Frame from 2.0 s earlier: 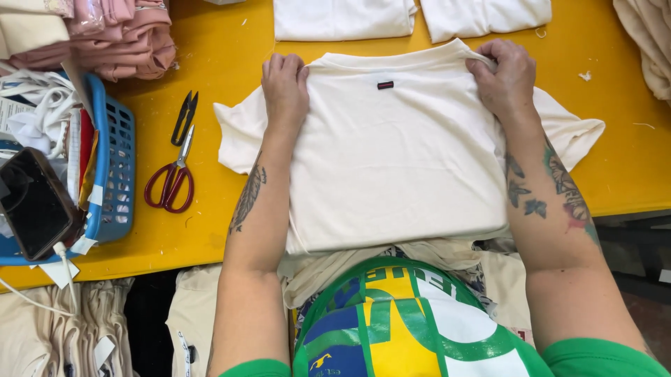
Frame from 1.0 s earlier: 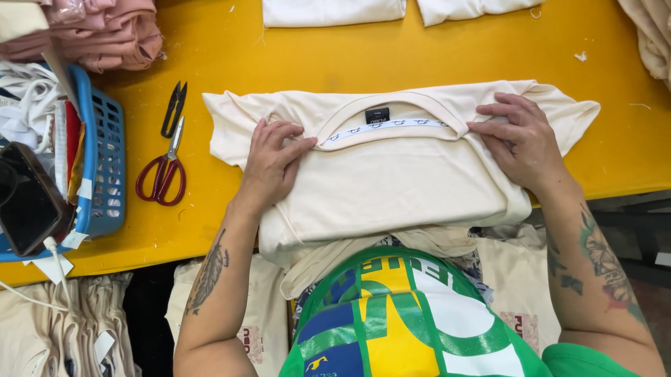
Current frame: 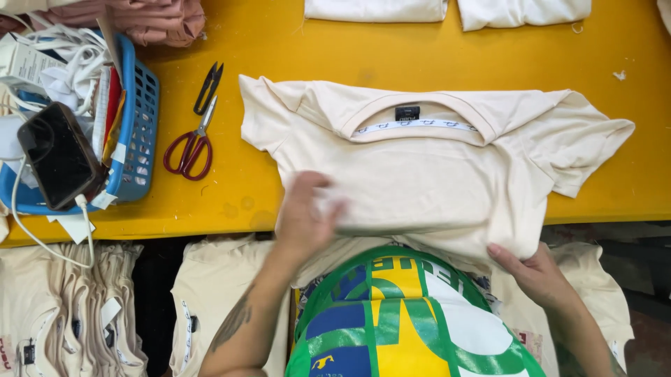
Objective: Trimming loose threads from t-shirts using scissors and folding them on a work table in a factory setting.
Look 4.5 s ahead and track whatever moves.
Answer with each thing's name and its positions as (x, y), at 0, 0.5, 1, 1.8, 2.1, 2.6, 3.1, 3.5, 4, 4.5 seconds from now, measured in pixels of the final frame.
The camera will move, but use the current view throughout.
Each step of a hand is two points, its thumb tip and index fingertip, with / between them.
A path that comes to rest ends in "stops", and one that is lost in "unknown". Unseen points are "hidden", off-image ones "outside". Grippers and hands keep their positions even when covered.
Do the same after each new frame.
cream t-shirt with dark hem label: (411, 178) (525, 193) (394, 106) (384, 27) (393, 33) (387, 36) (378, 29) (384, 65) (384, 68) (382, 71)
left hand: (352, 211)/(340, 188) (567, 309)/(614, 310) (267, 106)/(261, 89) (281, 35)/(272, 3) (279, 60)/(286, 49) (251, 78)/(264, 53) (217, 62)/(214, 57) (253, 125)/(254, 117) (249, 120)/(249, 121) (242, 128)/(244, 117)
right hand: (487, 246)/(481, 232) (493, 141)/(496, 92) (535, 59)/(550, 29) (516, 60)/(547, 32) (494, 105)/(499, 97) (544, 75)/(546, 71) (574, 68)/(572, 62) (514, 109)/(523, 109) (514, 105)/(524, 110) (518, 117)/(523, 110)

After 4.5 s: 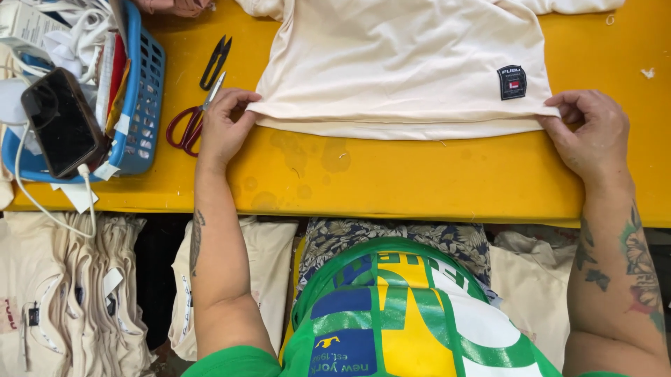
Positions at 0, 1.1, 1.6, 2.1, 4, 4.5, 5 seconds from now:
cream t-shirt with dark hem label: (404, 58) (350, 130) (319, 166) outside hidden hidden (275, 198)
left hand: (256, 110)/(259, 100) (264, 80)/(259, 74) outside outside unknown
right hand: (543, 114)/(549, 106) (461, 97)/(466, 87) (632, 35)/(587, 49) (164, 216)/(172, 207) unknown

